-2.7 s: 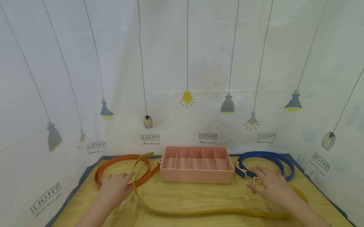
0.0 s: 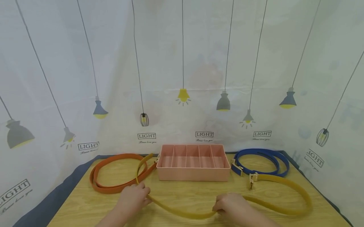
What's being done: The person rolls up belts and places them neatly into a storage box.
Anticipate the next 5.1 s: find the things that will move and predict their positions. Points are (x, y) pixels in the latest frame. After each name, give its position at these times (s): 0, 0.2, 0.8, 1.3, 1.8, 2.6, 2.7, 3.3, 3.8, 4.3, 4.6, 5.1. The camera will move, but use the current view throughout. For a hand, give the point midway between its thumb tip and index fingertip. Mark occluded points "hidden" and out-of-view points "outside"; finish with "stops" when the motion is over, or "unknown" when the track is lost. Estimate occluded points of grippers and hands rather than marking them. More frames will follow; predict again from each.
yellow belt: (212, 214) (213, 215) (219, 211) (222, 209) (220, 212) (229, 189) (229, 189) (230, 185) (230, 181) (234, 182) stops
left hand: (151, 195) (149, 195) (142, 191) (150, 194) (156, 198) (163, 203) (164, 200) (154, 185) (156, 190) (164, 191) (169, 189) (174, 188)
right hand: (214, 207) (216, 209) (223, 204) (225, 199) (216, 206) (216, 217) (216, 217) (218, 214) (215, 206) (208, 201) (205, 209) (200, 219)

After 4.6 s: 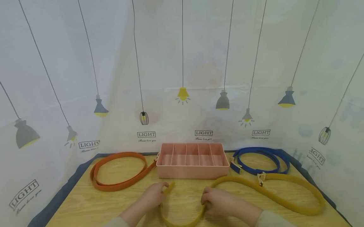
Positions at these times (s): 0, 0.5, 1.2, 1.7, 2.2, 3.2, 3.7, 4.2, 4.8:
left hand: (168, 187) (173, 185) (177, 192) (178, 188) (185, 196) (181, 192) (180, 191) (178, 191) (176, 192)
right hand: (203, 206) (199, 215) (192, 201) (194, 201) (191, 198) (188, 195) stops

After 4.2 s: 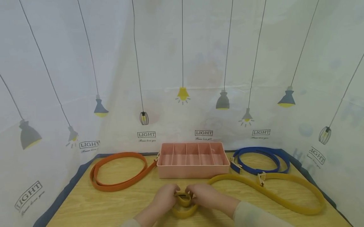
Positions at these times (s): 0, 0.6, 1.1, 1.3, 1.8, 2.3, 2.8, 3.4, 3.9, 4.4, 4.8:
yellow belt: (233, 177) (233, 177) (233, 177) (233, 177) (233, 177) (234, 179) (236, 179) (235, 182) (234, 183) stops
left hand: (178, 191) (176, 192) (179, 192) (178, 189) (180, 191) (179, 192) (179, 193) (182, 191) (182, 194) (186, 189) (188, 199)

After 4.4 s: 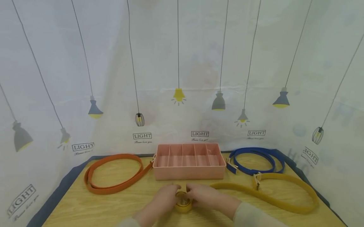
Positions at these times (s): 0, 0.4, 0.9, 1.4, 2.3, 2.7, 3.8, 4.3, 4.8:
yellow belt: (230, 186) (230, 186) (233, 191) (233, 189) (234, 190) (189, 203) stops
left hand: (182, 190) (184, 200) (182, 200) (183, 201) (184, 202) (186, 203) stops
right hand: (188, 198) (189, 199) (189, 195) (189, 196) (192, 199) (194, 198) (196, 198) (194, 202) (195, 198)

